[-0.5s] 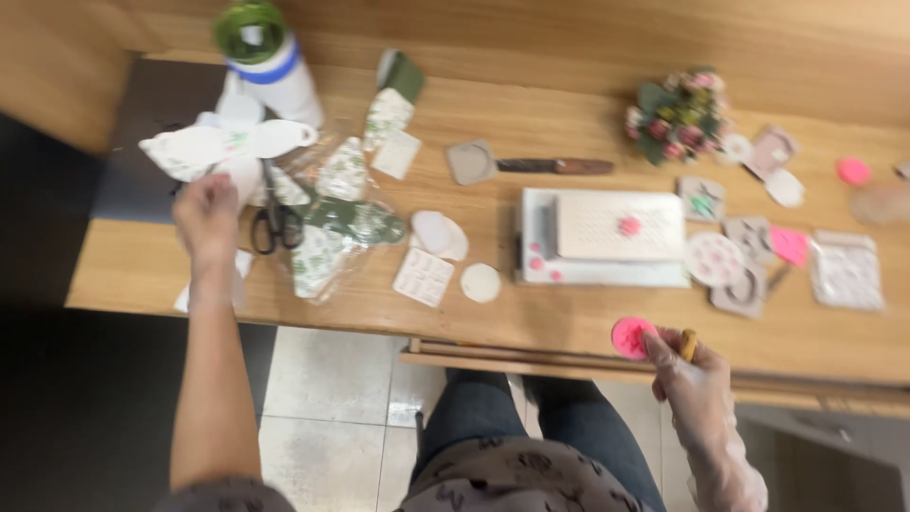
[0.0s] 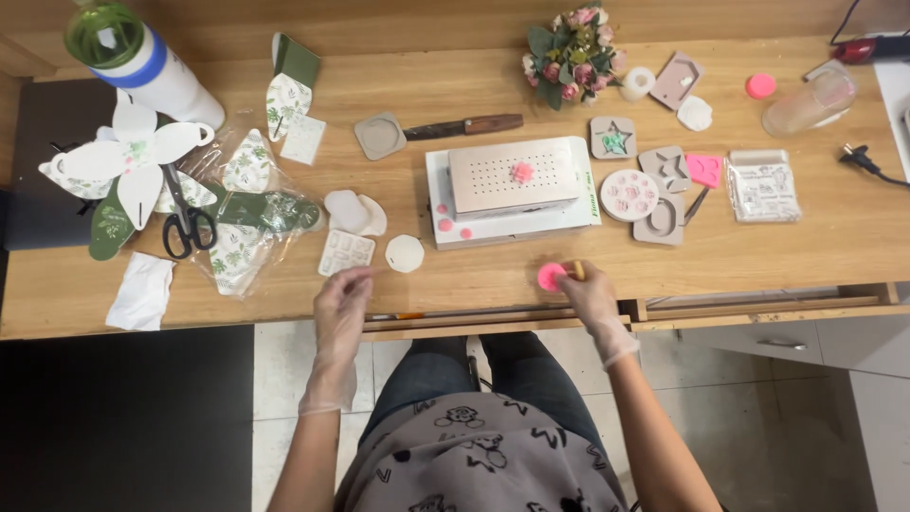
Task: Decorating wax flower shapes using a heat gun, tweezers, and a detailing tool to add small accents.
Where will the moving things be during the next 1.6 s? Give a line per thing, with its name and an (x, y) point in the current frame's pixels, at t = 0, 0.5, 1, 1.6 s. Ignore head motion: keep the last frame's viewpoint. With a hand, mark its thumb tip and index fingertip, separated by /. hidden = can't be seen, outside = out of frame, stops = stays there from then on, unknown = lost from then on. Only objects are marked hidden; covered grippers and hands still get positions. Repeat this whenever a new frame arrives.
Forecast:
yellow-handled detailing tool: (579, 272) (607, 256) stops
small clear plastic bag: (387, 292) (423, 281) (436, 273) (434, 299)
left hand: (371, 284)/(373, 270) (407, 265)/(411, 255) (404, 261)/(411, 250) (380, 301)/(365, 270)
right hand: (555, 282)/(559, 269) (602, 280)/(606, 244) (637, 193)/(653, 176) (601, 251)/(611, 234)

